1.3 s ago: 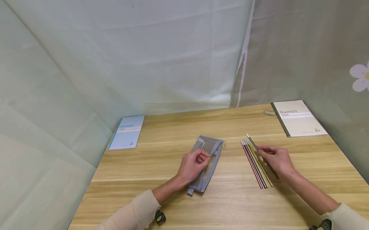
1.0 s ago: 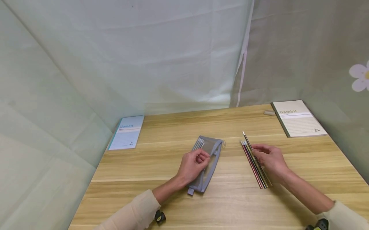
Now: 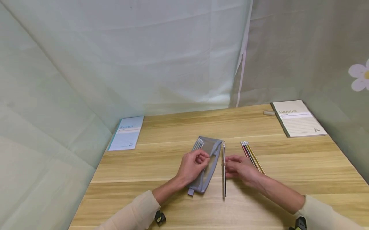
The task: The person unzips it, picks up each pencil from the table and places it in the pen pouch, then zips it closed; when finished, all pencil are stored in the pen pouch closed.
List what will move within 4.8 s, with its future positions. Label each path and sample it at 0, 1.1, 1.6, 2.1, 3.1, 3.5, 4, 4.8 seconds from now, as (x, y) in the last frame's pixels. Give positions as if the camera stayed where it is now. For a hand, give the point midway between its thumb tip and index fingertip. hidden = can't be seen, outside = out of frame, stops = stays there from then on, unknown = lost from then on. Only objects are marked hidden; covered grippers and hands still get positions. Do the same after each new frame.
black pencil: (224, 169) (212, 168) hidden hidden hidden hidden hidden hidden
right hand: (218, 164) (209, 160) (213, 159) (233, 151) (252, 156) stops

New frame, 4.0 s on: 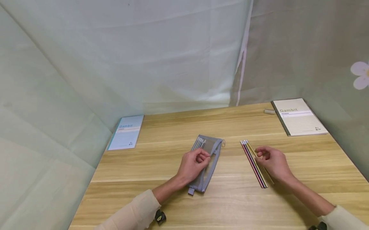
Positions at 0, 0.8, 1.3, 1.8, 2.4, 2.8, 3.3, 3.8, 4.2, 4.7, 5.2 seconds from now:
yellow striped pencil: (261, 162) (259, 160) (258, 157) (250, 156) (237, 162) (230, 167) (222, 169) (217, 167) (212, 166) hidden hidden
right hand: (251, 156) (250, 154) (249, 151) (242, 150) (228, 157) (222, 162) (215, 164) (211, 160) (208, 159) (211, 159) (227, 158)

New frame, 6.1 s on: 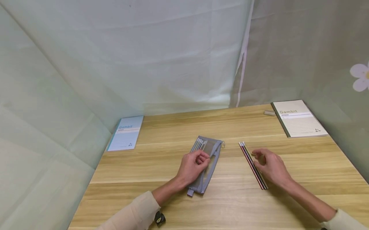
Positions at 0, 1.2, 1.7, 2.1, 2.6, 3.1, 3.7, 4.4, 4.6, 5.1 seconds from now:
yellow pencil: (255, 165) (261, 158) (257, 157) (248, 161) (235, 167) (230, 169) (220, 171) (211, 171) hidden hidden
right hand: (248, 158) (253, 155) (247, 152) (238, 155) (226, 162) (221, 164) (213, 166) (207, 162) (206, 161) (214, 160)

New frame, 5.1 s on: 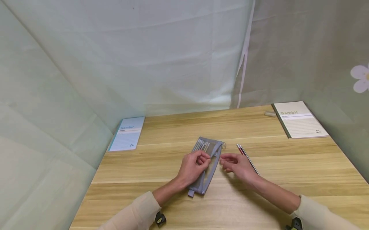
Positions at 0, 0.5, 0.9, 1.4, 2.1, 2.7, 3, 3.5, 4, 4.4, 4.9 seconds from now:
dark blue pencil: (253, 165) (253, 165) (253, 165) (257, 166) (258, 160) (242, 164) (234, 168) (223, 172) (214, 169) hidden hidden
right hand: (215, 160) (237, 153) (244, 158) (245, 160) (245, 155) (232, 156) (224, 161) (215, 162) (212, 160) (214, 159) (222, 160)

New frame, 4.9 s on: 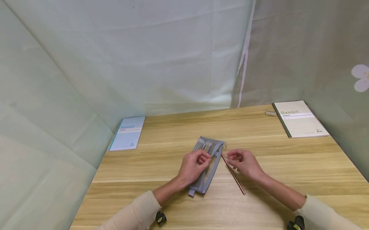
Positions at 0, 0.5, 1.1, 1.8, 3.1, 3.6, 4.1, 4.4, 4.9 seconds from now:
red pencil: (232, 172) (232, 172) (235, 170) (239, 171) (219, 170) (213, 170) hidden hidden hidden
right hand: (222, 160) (222, 165) (225, 165) (228, 168) (213, 163) (209, 161) (210, 160) (213, 158) (222, 145)

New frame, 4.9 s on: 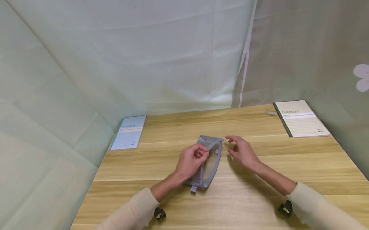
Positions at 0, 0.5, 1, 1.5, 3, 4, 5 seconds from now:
left hand: (202, 154) (202, 154) (203, 155) (204, 160) (191, 170) (175, 167) (196, 163)
right hand: (222, 145) (217, 143) (216, 144) (219, 147) (229, 156) (232, 161) (230, 165)

